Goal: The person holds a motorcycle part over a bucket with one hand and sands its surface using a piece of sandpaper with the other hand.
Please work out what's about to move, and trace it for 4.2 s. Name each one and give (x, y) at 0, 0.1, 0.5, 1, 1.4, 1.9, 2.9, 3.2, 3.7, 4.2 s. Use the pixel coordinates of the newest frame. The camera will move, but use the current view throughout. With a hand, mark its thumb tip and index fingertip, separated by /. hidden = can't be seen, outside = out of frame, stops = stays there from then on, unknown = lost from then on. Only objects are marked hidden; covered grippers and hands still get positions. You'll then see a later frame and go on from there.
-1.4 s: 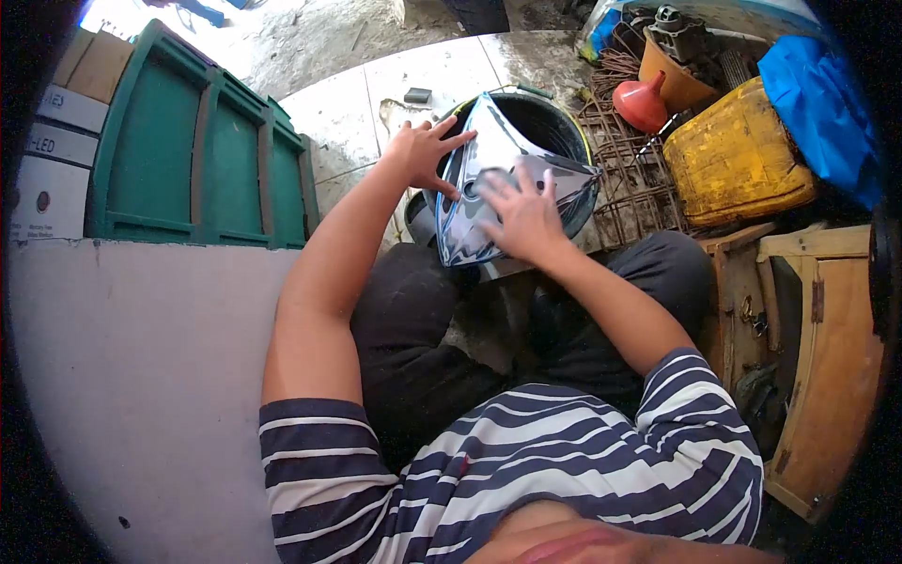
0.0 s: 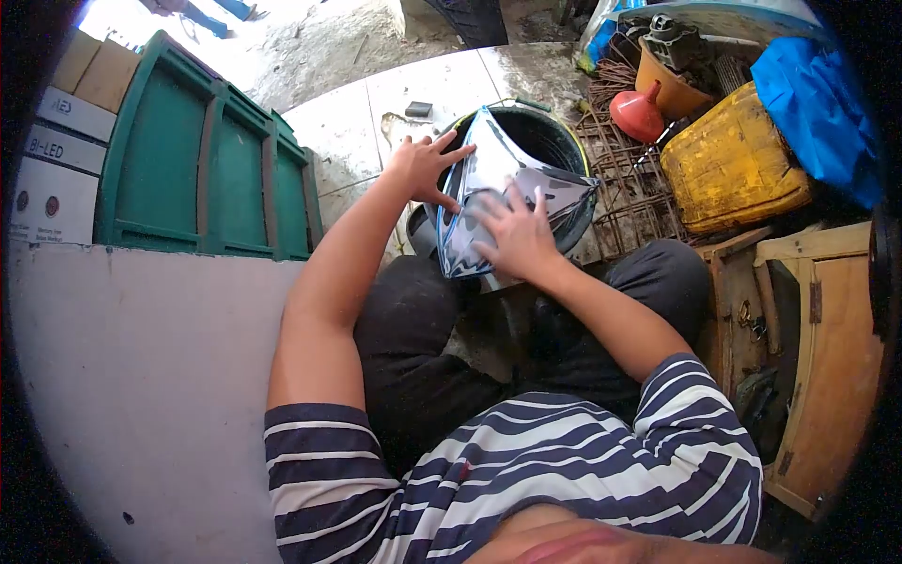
small gray piece of sandpaper: (485, 206) (505, 183) (505, 183) (484, 213) (488, 202) (504, 180) (500, 188) (492, 198) (503, 188) (487, 203)
right hand: (478, 242)/(475, 203) (490, 223)/(491, 184) (487, 225)/(491, 188) (476, 248)/(476, 209) (479, 237)/(481, 202) (493, 216)/(497, 178) (489, 227)/(490, 188) (483, 239)/(481, 200) (489, 228)/(493, 189) (479, 241)/(482, 199)

